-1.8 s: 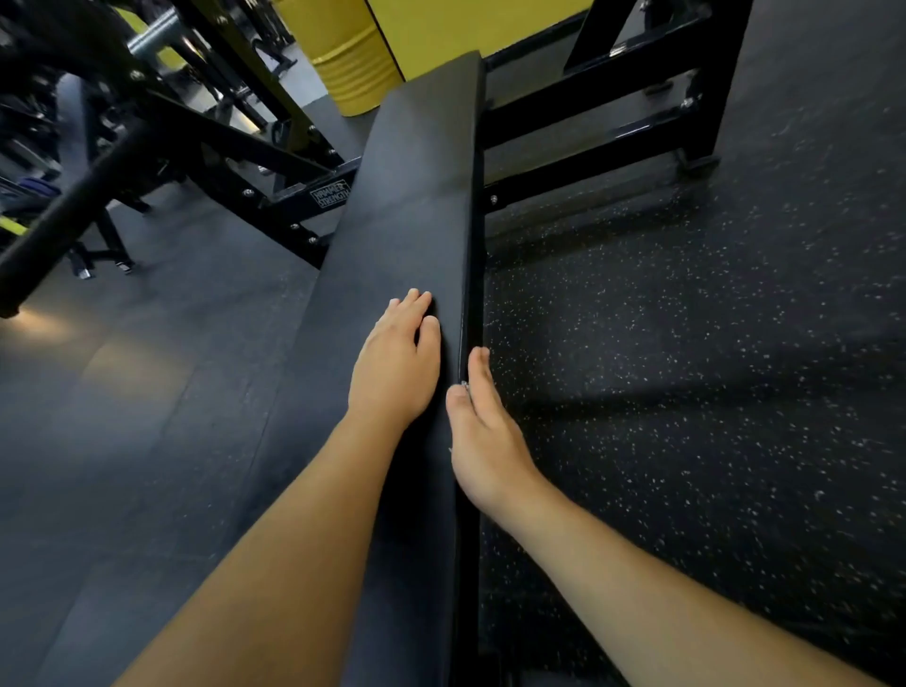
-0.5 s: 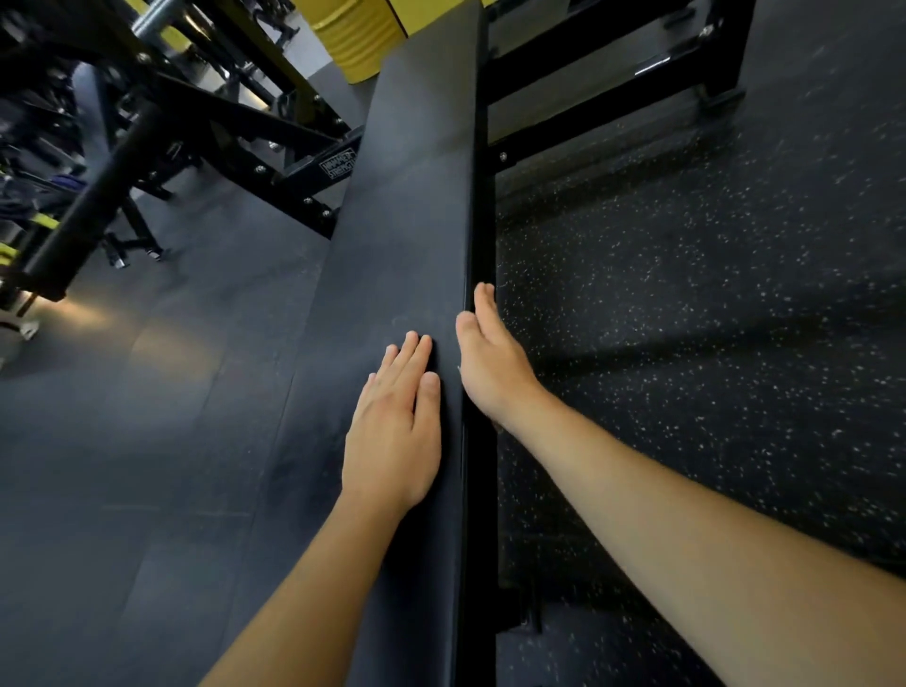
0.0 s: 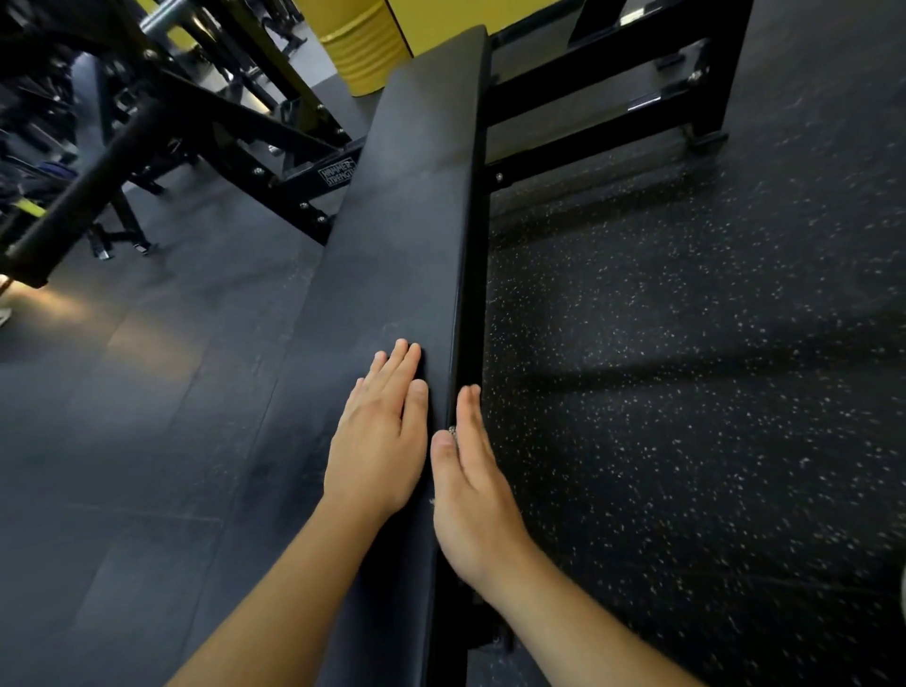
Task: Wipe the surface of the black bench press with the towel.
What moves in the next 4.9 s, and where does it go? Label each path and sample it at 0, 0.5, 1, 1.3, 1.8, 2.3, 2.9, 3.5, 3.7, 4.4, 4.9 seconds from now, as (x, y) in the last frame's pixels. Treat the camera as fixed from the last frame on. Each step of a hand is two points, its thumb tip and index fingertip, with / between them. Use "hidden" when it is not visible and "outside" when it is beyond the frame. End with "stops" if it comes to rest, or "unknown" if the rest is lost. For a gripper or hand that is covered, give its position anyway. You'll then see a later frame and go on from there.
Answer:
small teal towel: hidden hidden hidden (443, 478) (415, 645) (428, 617) hidden hidden hidden hidden (358, 468)
left hand: (413, 381)/(415, 340) (413, 386)/(412, 347) (395, 465)/(397, 409) (395, 469)/(396, 413) (394, 474)/(395, 419) (385, 533)/(387, 466) (381, 539)/(382, 477) (375, 538)/(381, 474) (377, 540)/(383, 474) (301, 520)/(261, 487) (303, 516)/(263, 484)
right hand: (443, 430)/(465, 382) (454, 367)/(470, 333) (441, 467)/(465, 420) (448, 420)/(470, 381) (435, 571)/(463, 512) (442, 542)/(465, 484) (445, 482)/(469, 444) (440, 540)/(465, 490) (442, 453)/(467, 413) (287, 438)/(269, 412) (350, 433)/(332, 420)

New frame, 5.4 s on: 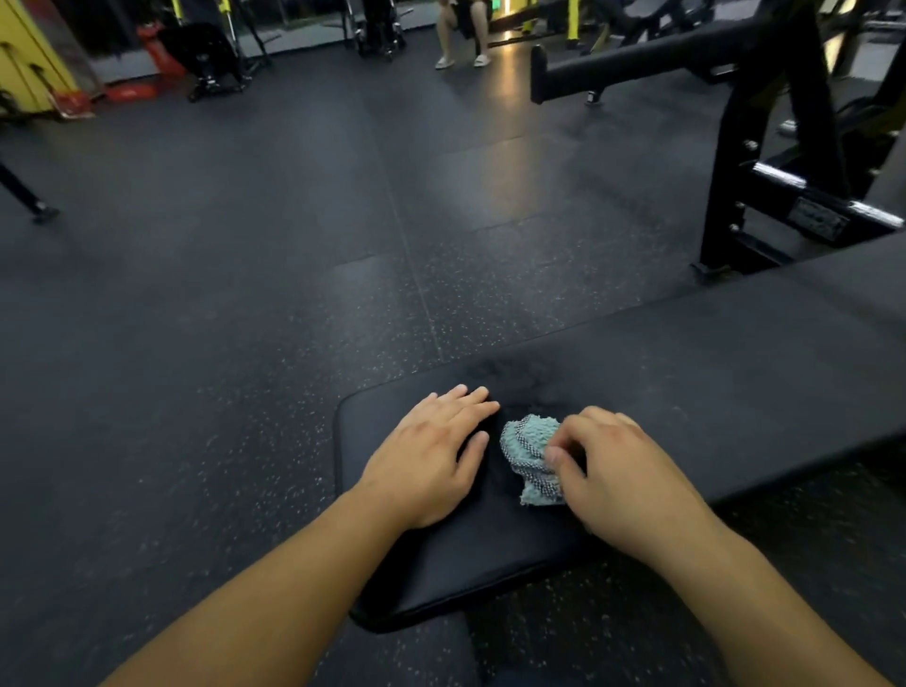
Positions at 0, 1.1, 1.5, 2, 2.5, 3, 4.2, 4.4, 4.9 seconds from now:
small teal towel: (535, 456) (493, 347) (501, 361) (501, 428) (510, 440) (519, 409) (533, 408) (570, 411) (575, 411)
left hand: (484, 432)/(496, 398) (459, 358)/(452, 344) (410, 311)/(410, 305) (386, 449)/(399, 440) (457, 413)/(462, 369) (473, 395)/(466, 375) (464, 360)/(451, 342) (553, 339)/(542, 309) (535, 385)/(533, 361)
right hand: (550, 444)/(552, 457) (557, 262)/(537, 273) (613, 294)/(609, 298) (626, 467)/(609, 455) (577, 429)/(574, 389) (584, 402)/(595, 386) (625, 429)/(616, 422) (659, 415)/(646, 413) (606, 390)/(605, 353)

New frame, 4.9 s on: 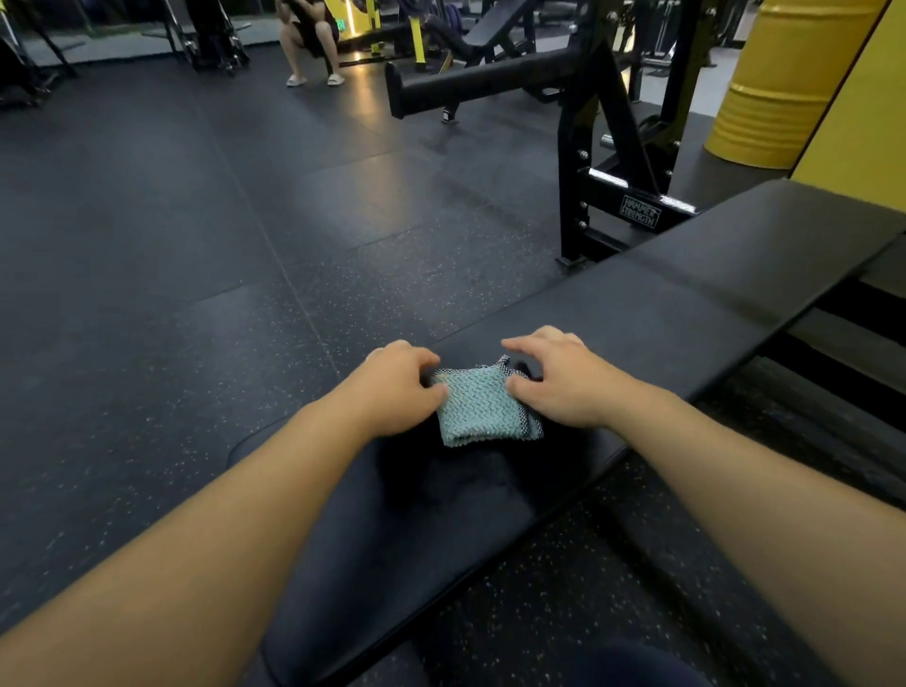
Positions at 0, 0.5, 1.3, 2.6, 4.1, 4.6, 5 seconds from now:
small teal towel: (486, 405) (483, 425) (388, 446) (235, 571) (231, 510) (237, 549) (230, 508)
left hand: (444, 388)/(438, 365) (420, 438)/(446, 441) (346, 475)/(382, 419) (226, 594)/(255, 565) (228, 529)/(224, 500) (236, 561)/(225, 539) (230, 525)/(253, 512)
right hand: (510, 380)/(503, 346) (549, 414)/(518, 418) (479, 436)/(446, 423) (290, 500)/(246, 466) stops

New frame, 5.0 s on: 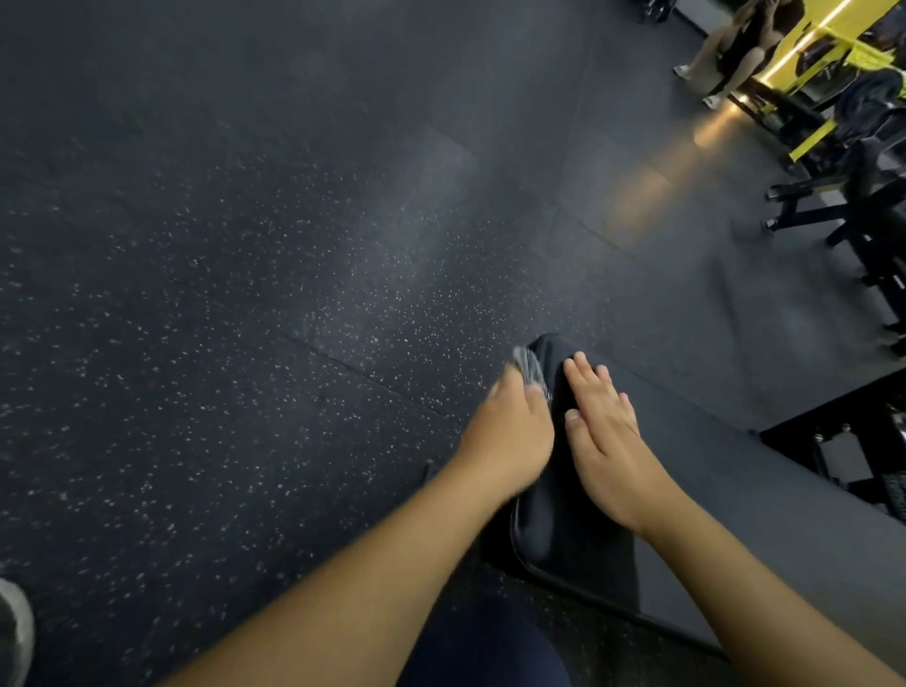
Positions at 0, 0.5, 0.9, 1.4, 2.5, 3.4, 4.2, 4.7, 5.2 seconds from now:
small teal towel: (529, 368) (530, 341) (526, 373) (537, 327) (725, 77) hidden hidden hidden outside
left hand: (532, 383)/(526, 383) (533, 349)/(521, 349) (529, 382)/(533, 370) (537, 334)/(536, 352) (662, 59)/(729, 22) unknown
right hand: (577, 411)/(570, 358) (572, 411)/(567, 355) (573, 409)/(571, 356) (574, 406)/(572, 353) (803, 277)/(808, 225) unknown

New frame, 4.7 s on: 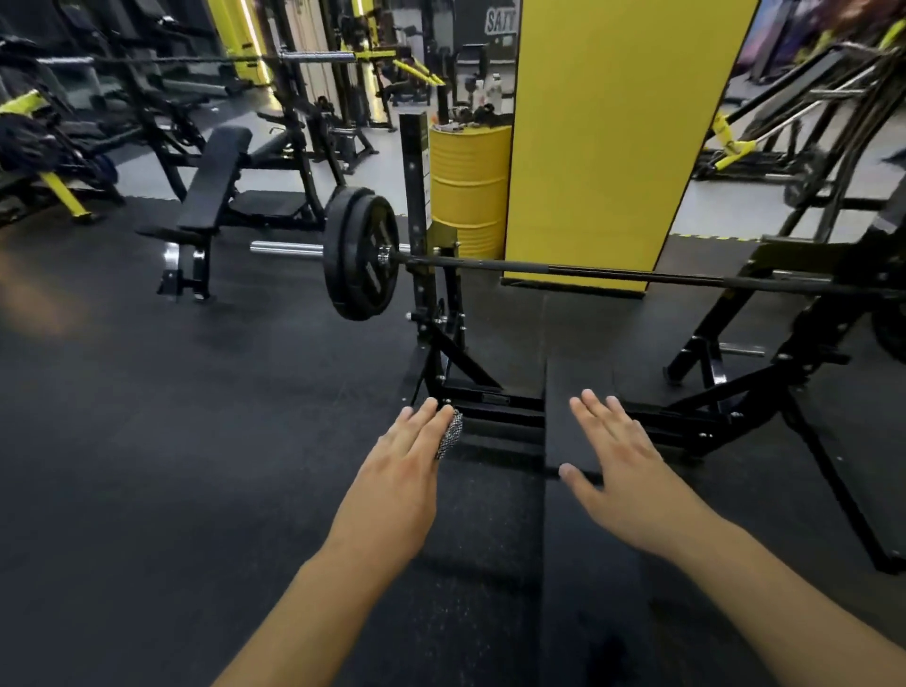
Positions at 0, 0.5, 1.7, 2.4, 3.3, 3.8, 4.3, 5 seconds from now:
small teal towel: (450, 432) (432, 349) (536, 314) (540, 366) (543, 373) (553, 378) (551, 357) (551, 353)
left hand: (424, 458)/(442, 398) (409, 360)/(433, 322) (523, 315)/(540, 301) (525, 371)/(541, 356) (539, 376)/(545, 370) (551, 379)/(546, 370) (549, 361)/(549, 359) (548, 355)/(547, 351)
right hand: (566, 461)/(581, 391) (503, 415)/(542, 368) (593, 366)/(626, 349) (569, 374)/(584, 357) (553, 386)/(560, 371) (557, 391)/(557, 379) stops

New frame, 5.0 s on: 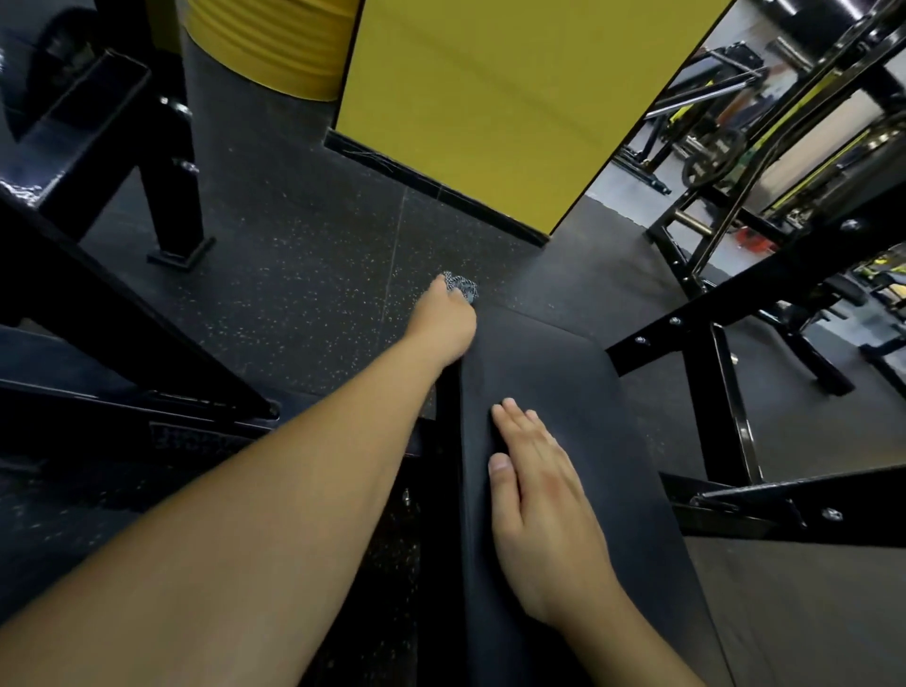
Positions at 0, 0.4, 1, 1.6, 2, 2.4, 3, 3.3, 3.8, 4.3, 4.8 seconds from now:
small teal towel: (459, 288) (464, 364) (468, 328) (449, 299) (454, 340) (464, 403) (464, 418) (461, 459) (460, 381) (461, 396) (459, 410)
left hand: (453, 292)/(442, 280) (461, 384)/(442, 346) (456, 338)/(472, 308) (442, 316)/(449, 299) (460, 346)/(471, 365) (461, 417)/(450, 375) (460, 440)/(455, 393) (459, 479)/(448, 423) (454, 397)/(450, 363) (458, 410)/(447, 377) (457, 428)/(458, 385)

